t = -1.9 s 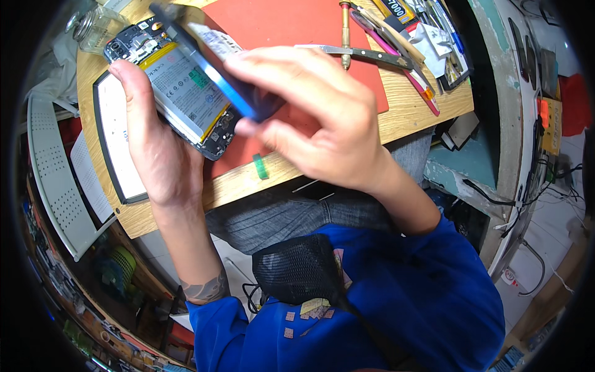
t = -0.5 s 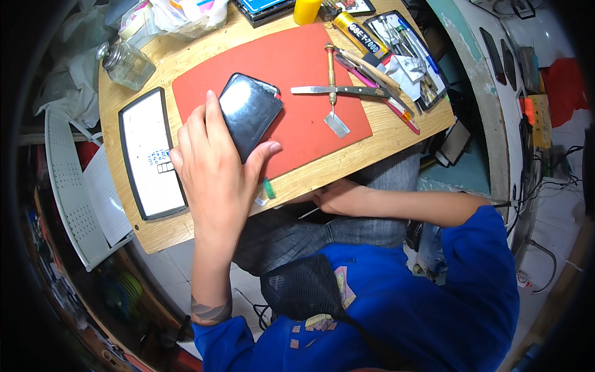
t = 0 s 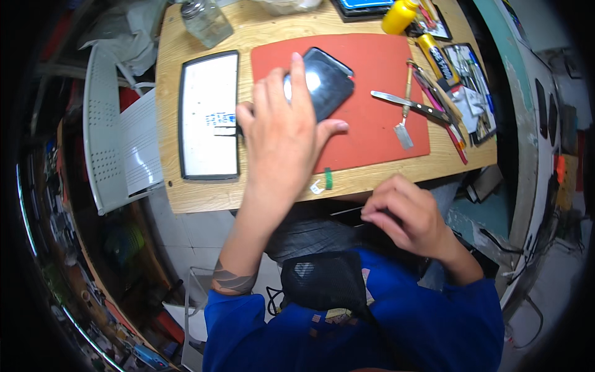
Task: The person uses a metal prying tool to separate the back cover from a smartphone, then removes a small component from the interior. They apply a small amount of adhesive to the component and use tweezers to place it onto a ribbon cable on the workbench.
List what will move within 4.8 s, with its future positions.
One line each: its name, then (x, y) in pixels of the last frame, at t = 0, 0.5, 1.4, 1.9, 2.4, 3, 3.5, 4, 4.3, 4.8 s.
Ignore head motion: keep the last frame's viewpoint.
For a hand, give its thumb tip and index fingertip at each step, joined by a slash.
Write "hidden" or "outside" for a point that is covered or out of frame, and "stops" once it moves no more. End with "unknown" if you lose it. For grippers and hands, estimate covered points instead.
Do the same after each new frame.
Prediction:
black smartphone body: (311, 91) (295, 102) stops
tiny metal phone component: hidden hidden (355, 205) (356, 214) (356, 213) (351, 192) (350, 182) (285, 177) (284, 166) (287, 166)
left hand: (339, 128)/(295, 59) (314, 175)/(311, 162) (346, 208)/(354, 199) (348, 215)/(349, 204) (350, 216)/(348, 203) (343, 189)/(341, 184) (344, 176)/(341, 175) (276, 175)/(276, 173) (276, 170)/(275, 168) (278, 169)/(276, 166)
right hand: (368, 218)/(373, 210) (375, 192)/(385, 185) (354, 214)/(366, 194) (357, 217)/(369, 205) (356, 213)/(369, 201) (353, 198)/(359, 187) (349, 186)/(358, 175) (363, 147)/(368, 144) (365, 142)/(366, 136) (389, 131)/(393, 126)

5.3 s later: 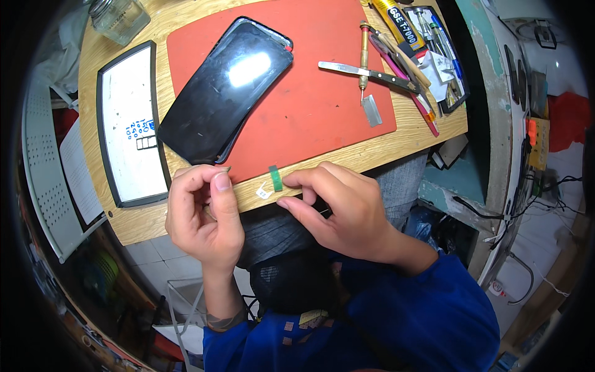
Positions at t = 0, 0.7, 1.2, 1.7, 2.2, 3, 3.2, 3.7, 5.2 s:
tiny metal phone component: (228, 169) (228, 168) (227, 167) (185, 155) (165, 154) (240, 192) (193, 172) (221, 106) (237, 108)
green strip with blue tip: (276, 179) (263, 139) (276, 150) stops
small white glue bottle: hidden hidden hidden hidden (231, 143) (261, 243) (231, 217) (242, 154) (249, 152)
translucent glue bottle cap: hidden hidden hidden hidden (259, 111) (277, 250) (311, 228) (314, 154) (309, 155)
left hand: (219, 174)/(217, 170) (221, 172)/(219, 170) (219, 174)/(217, 171) (175, 165)/(175, 159) (149, 164)/(154, 149) (222, 195)/(229, 192) (185, 174)/(191, 170) (211, 107)/(204, 107) (229, 110)/(221, 104)
right hand: (290, 197)/(293, 183) (294, 148)/(287, 137) (320, 136)/(324, 127) outside (277, 91)/(293, 73) (274, 265)/(288, 244) (309, 235)/(326, 215) (317, 155)/(331, 151) (306, 157)/(326, 152)

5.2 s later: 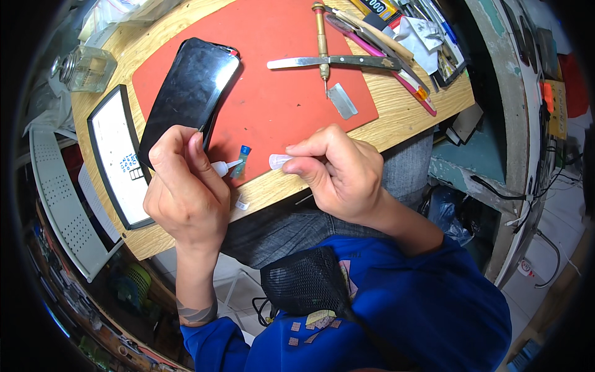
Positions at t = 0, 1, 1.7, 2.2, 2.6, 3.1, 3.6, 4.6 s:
tiny metal phone component: (201, 129) (145, 146) (153, 155) (170, 169) (181, 177) (193, 185) (192, 187) (213, 196)
small white glue bottle: (219, 168) (187, 186) (192, 201) outside outside hidden hidden hidden
translucent glue bottle cap: (279, 162) (229, 193) (206, 197) hidden hidden hidden hidden hidden
long steel tweezers: hidden hidden hidden hidden hidden hidden (359, 34) (367, 127)
left hand: (194, 133)/(184, 130) (135, 154)/(141, 147) (139, 162)/(148, 155) (149, 192)/(153, 186) (186, 185)/(186, 182) (186, 194)/(187, 190) (185, 193)/(185, 188) (207, 193)/(200, 193)
right hand: (276, 165)/(298, 156) (244, 193)/(248, 173) (215, 192)/(210, 187) unknown

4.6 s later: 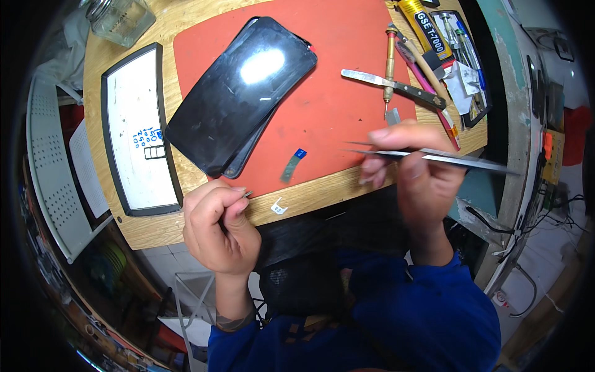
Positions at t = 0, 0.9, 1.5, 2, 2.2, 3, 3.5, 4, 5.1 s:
tiny metal phone component: (247, 194) (254, 188) (249, 186) (243, 187) (240, 187) (246, 185) (259, 179) (258, 178) (266, 177)
long steel tweezers: (432, 157) (391, 158) (392, 156) (422, 129) (421, 130) (425, 135) (395, 167) (392, 169) (396, 157)
left hand: (242, 190)/(231, 189) (251, 184)/(238, 183) (243, 182)/(233, 184) (235, 186)/(225, 185) (234, 186)/(223, 185) (238, 183)/(229, 183) (254, 180)/(244, 176) (254, 179)/(244, 176) (261, 180)/(253, 171)
right hand: (405, 154)/(380, 135) (321, 166)/(321, 153) (326, 169)/(323, 158) (359, 127)/(359, 123) (355, 126)/(356, 125) (358, 139)/(358, 132) (321, 168)/(322, 160) (315, 169)/(317, 161) (319, 168)/(317, 161)

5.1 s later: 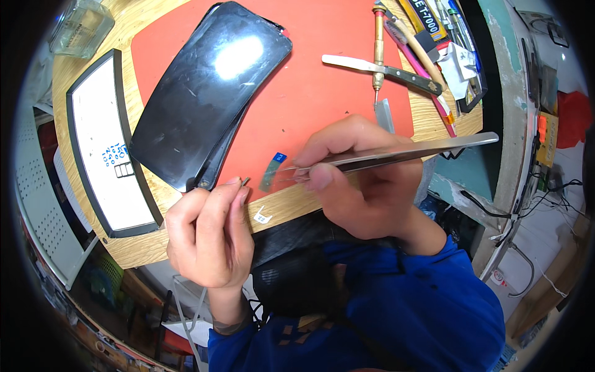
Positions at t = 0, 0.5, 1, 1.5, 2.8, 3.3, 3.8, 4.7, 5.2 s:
long steel tweezers: (390, 154) (373, 187) (373, 188) (372, 190) (372, 179) (401, 172) (438, 141) (383, 99) (376, 151)
flat razor blade: (384, 116) (384, 116) (384, 116) (384, 116) (384, 116) (384, 116) (384, 116) (384, 120) (328, 169)
left hand: (240, 186)/(230, 179) (247, 186)/(233, 180) (247, 187)/(232, 179) (245, 186)/(231, 179) (240, 185)/(229, 180) (235, 180)/(227, 179) (226, 178)/(220, 171) (234, 210)/(230, 206) (262, 227)/(261, 219)
right hand: (302, 172)/(299, 164) (276, 198)/(270, 180) (276, 197)/(270, 179) (275, 197)/(268, 180) (272, 193)/(265, 173) (327, 174)/(318, 160) (390, 140)/(380, 135) (382, 120)/(393, 108) (375, 165)/(380, 156)

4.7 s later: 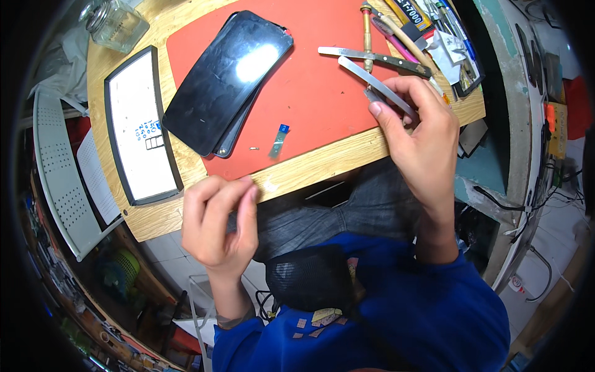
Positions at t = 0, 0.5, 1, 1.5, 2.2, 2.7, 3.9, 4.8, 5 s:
long steel tweezers: (379, 86) (374, 130) (290, 221) (294, 230) (289, 233) (291, 232) (286, 239) (281, 248) (280, 240)
flat razor blade: (374, 97) (329, 139) (281, 185) (289, 191) (285, 193) (287, 193) (286, 193) (285, 195) (284, 190)
left hand: (248, 185)/(244, 177) (274, 206)/(272, 193) (279, 210)/(275, 188) (276, 215)/(284, 200) (274, 218)/(283, 203) (276, 222)/(282, 210) (281, 222)/(283, 207) (279, 224)/(285, 210) (280, 217)/(285, 204)
right hand: (380, 105)/(389, 94) (374, 143)/(378, 134) (309, 200)/(298, 182) (307, 214)/(302, 192) (302, 216)/(296, 192) (302, 216)/(297, 192) (305, 212)/(303, 194) (313, 224)/(302, 198) (308, 218)/(305, 196)

